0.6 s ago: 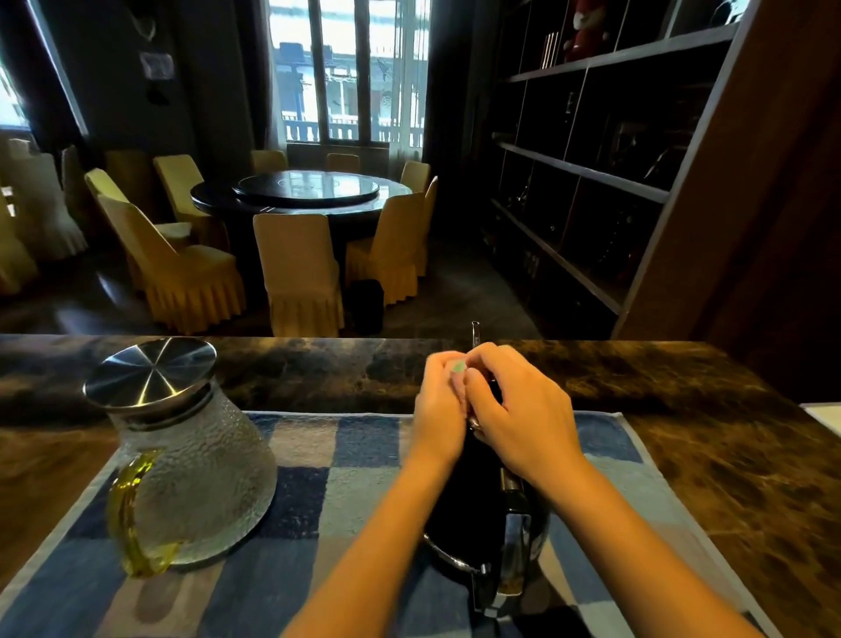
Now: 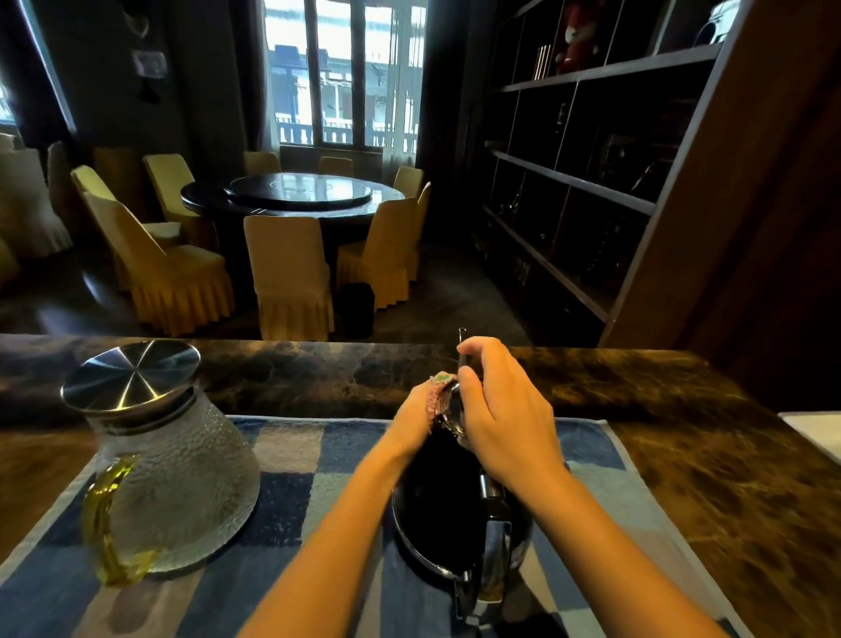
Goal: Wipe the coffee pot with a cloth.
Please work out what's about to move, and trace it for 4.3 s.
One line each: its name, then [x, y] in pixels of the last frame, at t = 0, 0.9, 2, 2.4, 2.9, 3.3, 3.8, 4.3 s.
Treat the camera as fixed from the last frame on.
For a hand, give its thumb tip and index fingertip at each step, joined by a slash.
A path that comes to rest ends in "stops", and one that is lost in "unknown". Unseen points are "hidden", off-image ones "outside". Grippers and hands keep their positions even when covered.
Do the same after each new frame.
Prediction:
pink and green cloth: [438, 392] [395, 473] outside outside outside outside [837, 624] [822, 619]
left hand: [446, 379]/[472, 386] [387, 418]/[424, 410] outside outside outside [802, 509]/[805, 496] outside/[813, 571] outside/[768, 554]
right hand: [463, 366]/[455, 349] [445, 377]/[434, 375] outside/[836, 459] outside outside/[831, 544] outside outside/[808, 550] outside/[807, 547]

